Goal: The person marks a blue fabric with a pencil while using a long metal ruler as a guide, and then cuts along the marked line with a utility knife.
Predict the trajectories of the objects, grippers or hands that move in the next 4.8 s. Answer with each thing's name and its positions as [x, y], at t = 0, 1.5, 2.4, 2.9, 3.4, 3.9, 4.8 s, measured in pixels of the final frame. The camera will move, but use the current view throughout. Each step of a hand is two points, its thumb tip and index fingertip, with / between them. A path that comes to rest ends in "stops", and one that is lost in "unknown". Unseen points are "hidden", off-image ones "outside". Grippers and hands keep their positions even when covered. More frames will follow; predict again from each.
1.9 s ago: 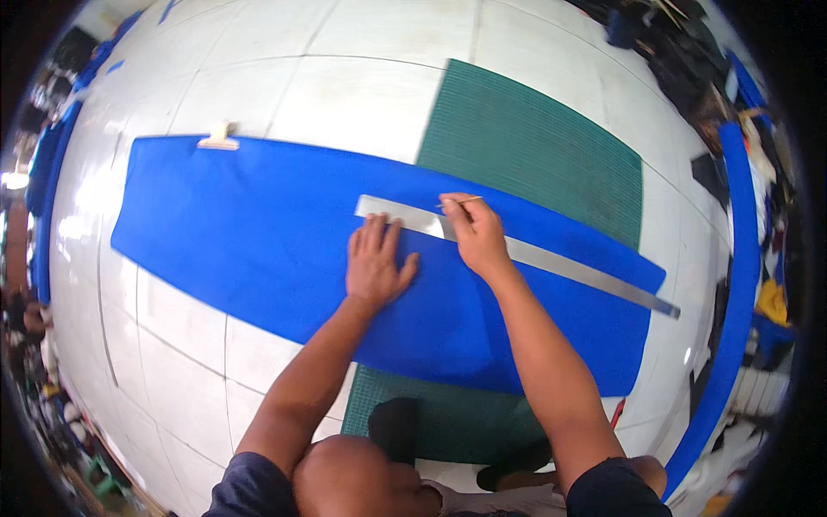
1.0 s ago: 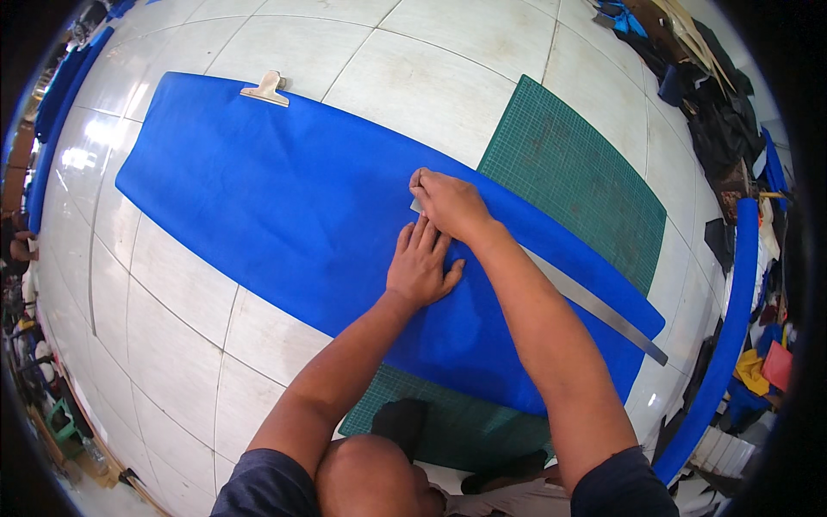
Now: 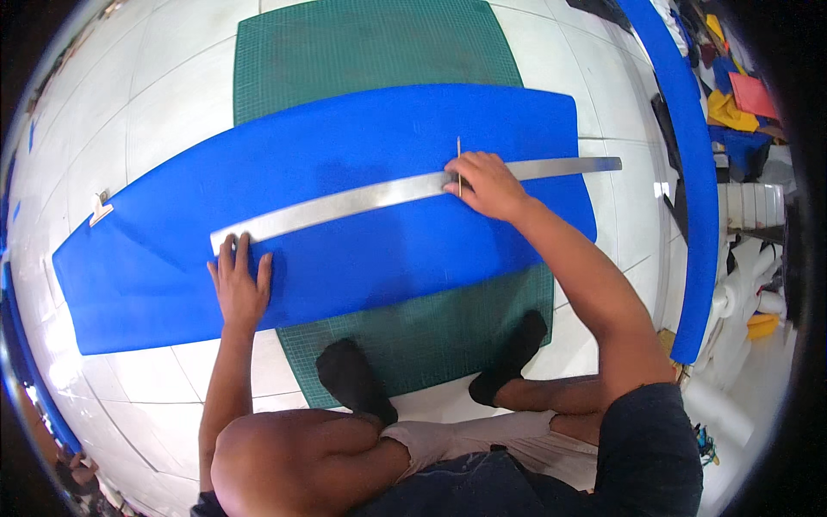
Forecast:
long metal ruler: [413, 187] [448, 277] [433, 282] [420, 285] [404, 285] [423, 288] [353, 281]
thin yellow pencil: [459, 167] [478, 255] [480, 256] [480, 254] [244, 292] [238, 309] [447, 213]
left hand: [263, 256]/[243, 236] [272, 328]/[253, 310] [297, 328]/[283, 309] [302, 320]/[286, 305] [318, 315]/[296, 301] [325, 315]/[299, 301] [255, 297]/[241, 281]
right hand: [451, 190]/[453, 174] [469, 288]/[468, 263] [471, 288]/[471, 264] [474, 283]/[470, 258] [242, 304]/[244, 301] [241, 319]/[244, 314] [436, 252]/[443, 238]

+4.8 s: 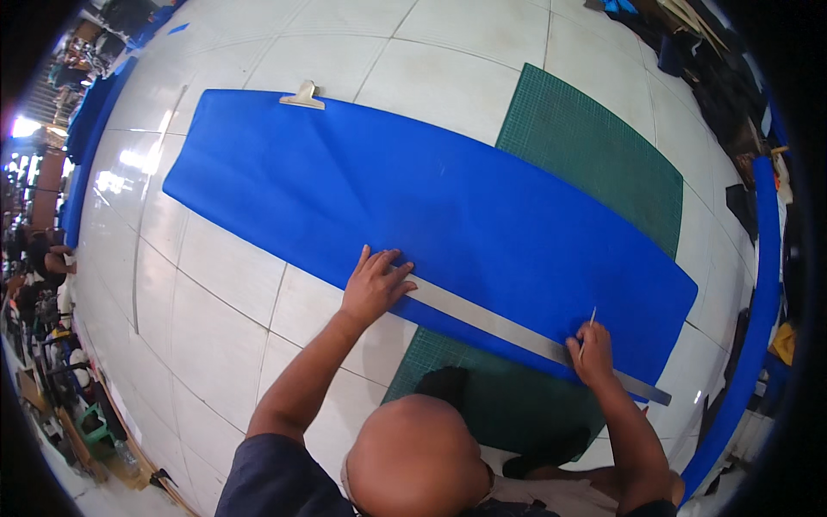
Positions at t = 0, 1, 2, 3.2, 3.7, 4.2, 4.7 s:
long metal ruler: [504, 330] [505, 226] [481, 215] [461, 205] [453, 200] [438, 185] [354, 160]
thin yellow pencil: [591, 323] [557, 232] [531, 259] [528, 263] [533, 262] [543, 222] [291, 121]
left hand: [414, 287]/[412, 266] [354, 164]/[327, 149] [322, 155]/[293, 149] [310, 158]/[289, 147] [315, 160]/[292, 148] [323, 158]/[298, 147] [332, 156]/[307, 147]
right hand: [566, 346]/[577, 339] [526, 251]/[544, 248] [507, 260]/[521, 264] [509, 262]/[518, 268] [513, 265]/[523, 267] [519, 229]/[526, 223] [287, 123]/[291, 121]

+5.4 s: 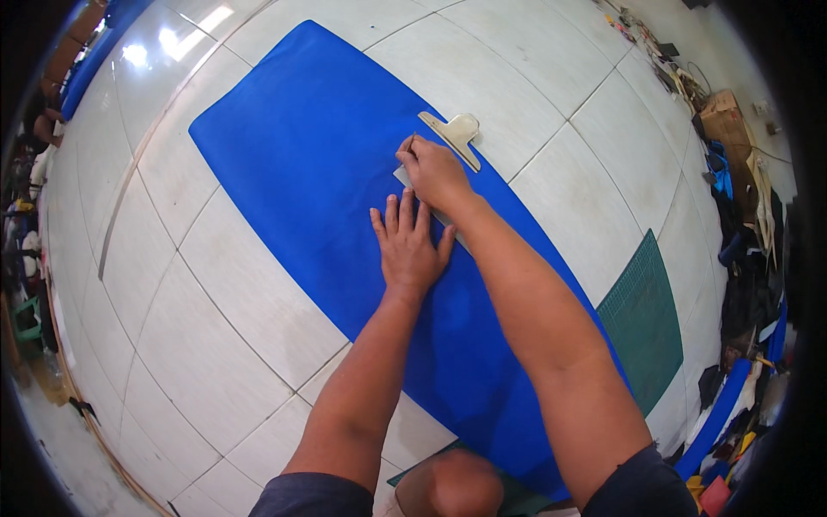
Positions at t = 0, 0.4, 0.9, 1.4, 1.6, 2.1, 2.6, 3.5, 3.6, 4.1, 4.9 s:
long metal ruler: [460, 239] [520, 312] [538, 352] [473, 440] [471, 439] [467, 437] [467, 437] [458, 430] [459, 430] [426, 404] [398, 386]
thin yellow pencil: [411, 145] hidden hidden hidden hidden hidden hidden hidden hidden [455, 306] [297, 247]
left hand: [448, 229]/[425, 197] [441, 225]/[414, 202] [431, 227]/[415, 188] [343, 298]/[320, 263] [338, 296]/[302, 265] [325, 295]/[297, 268] [328, 297]/[306, 270] [352, 309]/[313, 280] [351, 308]/[313, 280] [356, 313]/[317, 285] [369, 325]/[332, 295]
right hand: [404, 148]/[407, 150] [560, 336]/[564, 317] [564, 401]/[580, 392] [495, 462]/[513, 457] [493, 463]/[511, 455] [492, 466]/[508, 453] [492, 466]/[508, 453] [494, 467]/[508, 454] [495, 468]/[509, 456] [454, 306]/[445, 308] [294, 251]/[299, 248]

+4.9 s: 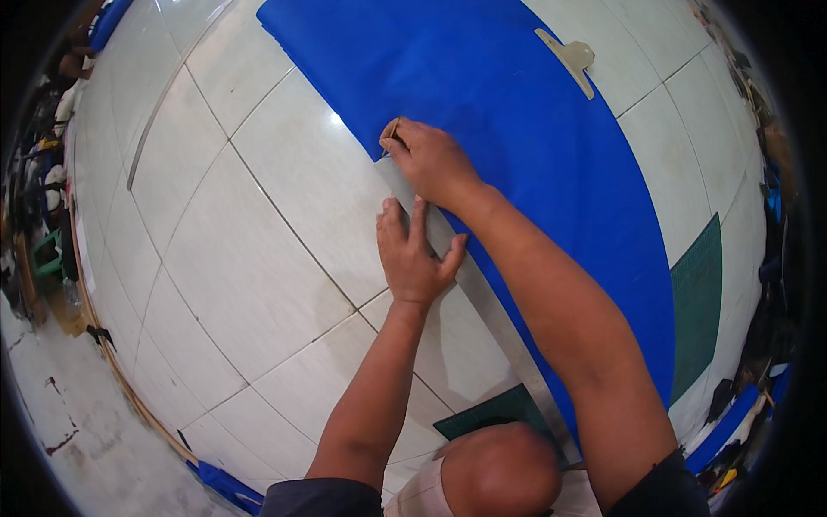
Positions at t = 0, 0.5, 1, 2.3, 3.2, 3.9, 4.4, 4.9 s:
long metal ruler: [491, 310] [536, 346] [590, 437] [646, 439] stops
thin yellow pencil: [390, 136] [617, 220] hidden hidden hidden hidden [533, 513] [533, 513]
red utility knife: [568, 490] [568, 490] [568, 490] [568, 490] [597, 494] [687, 503] [621, 454] [613, 448]
left hand: [457, 238]/[422, 197] [439, 234]/[398, 204] [410, 185]/[370, 161] [613, 371]/[638, 353] [650, 447]/[660, 435] [701, 504]/[697, 500] [634, 436]/[626, 446] [612, 438]/[608, 438]
right hand: [387, 138]/[390, 139] [566, 228]/[556, 219] [575, 457]/[589, 447] [532, 459]/[539, 451] [587, 495]/[595, 494] [677, 503]/[686, 496] [603, 456]/[612, 451] [601, 449]/[611, 446]

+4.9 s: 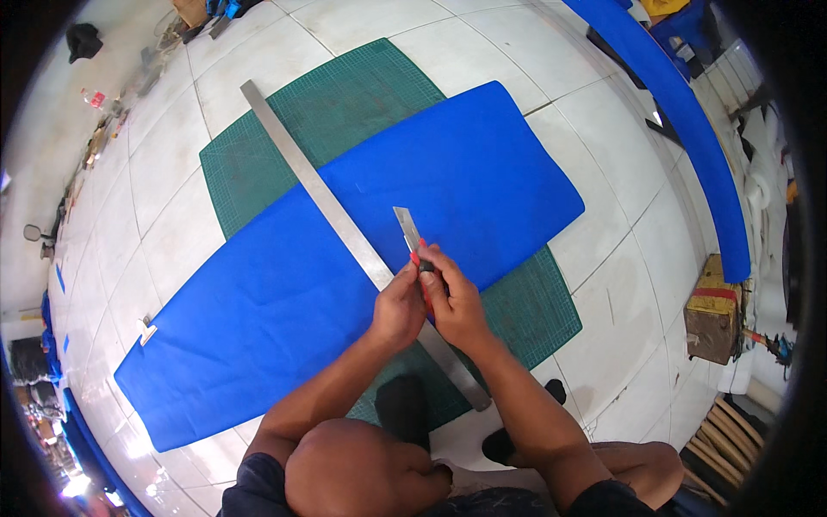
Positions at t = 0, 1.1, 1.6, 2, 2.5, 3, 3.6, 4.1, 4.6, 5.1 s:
red utility knife: [420, 260] [428, 263] [429, 267] [425, 265] [430, 269] [546, 290] [558, 321] [559, 319] [537, 312] [545, 298]
left hand: [408, 262]/[432, 248] [412, 267]/[449, 264] [411, 267]/[446, 264] [409, 265]/[442, 261] [416, 271]/[445, 266] [412, 269]/[417, 265] [427, 277]/[431, 278] [434, 280]/[435, 277] [449, 281]/[450, 279] [431, 299]/[432, 294]
right hand: [421, 281]/[430, 253] [426, 289]/[426, 269] [424, 293]/[425, 276] [420, 296]/[430, 279] [424, 296]/[438, 283] [537, 292]/[544, 288] [550, 314]/[560, 329] [552, 315]/[559, 323] [529, 311]/[535, 303] [539, 308]/[542, 302]

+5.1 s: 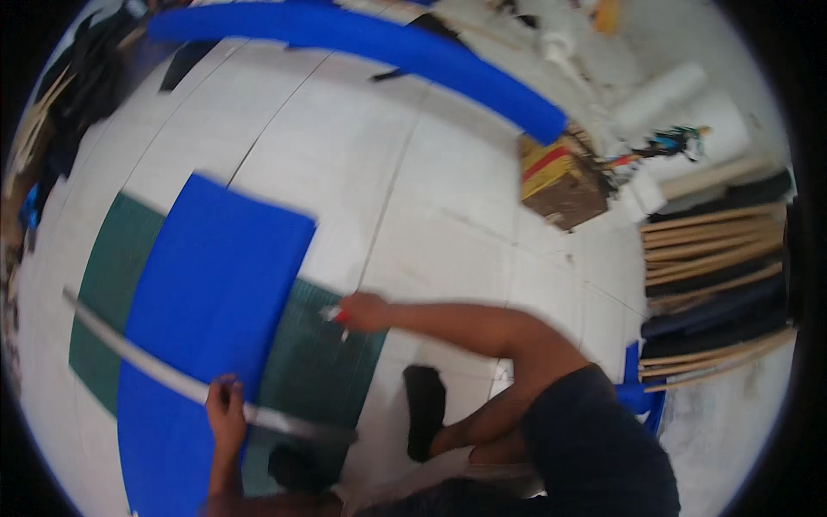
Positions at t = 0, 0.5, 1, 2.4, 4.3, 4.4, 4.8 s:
red utility knife: [346, 314] [362, 325] [368, 331] [179, 334] [222, 377] [222, 376] [284, 386]
left hand: [238, 388]/[237, 383] [301, 475]/[297, 473] [295, 470]/[292, 469] [170, 360]/[190, 335] [215, 383]/[229, 368] [215, 383]/[230, 367] [153, 368]/[130, 355]
right hand: [346, 326]/[347, 318] [352, 342]/[340, 333] [348, 346]/[349, 337] [186, 344]/[188, 322] [227, 384]/[232, 371] [229, 383]/[234, 370] [276, 413]/[291, 383]

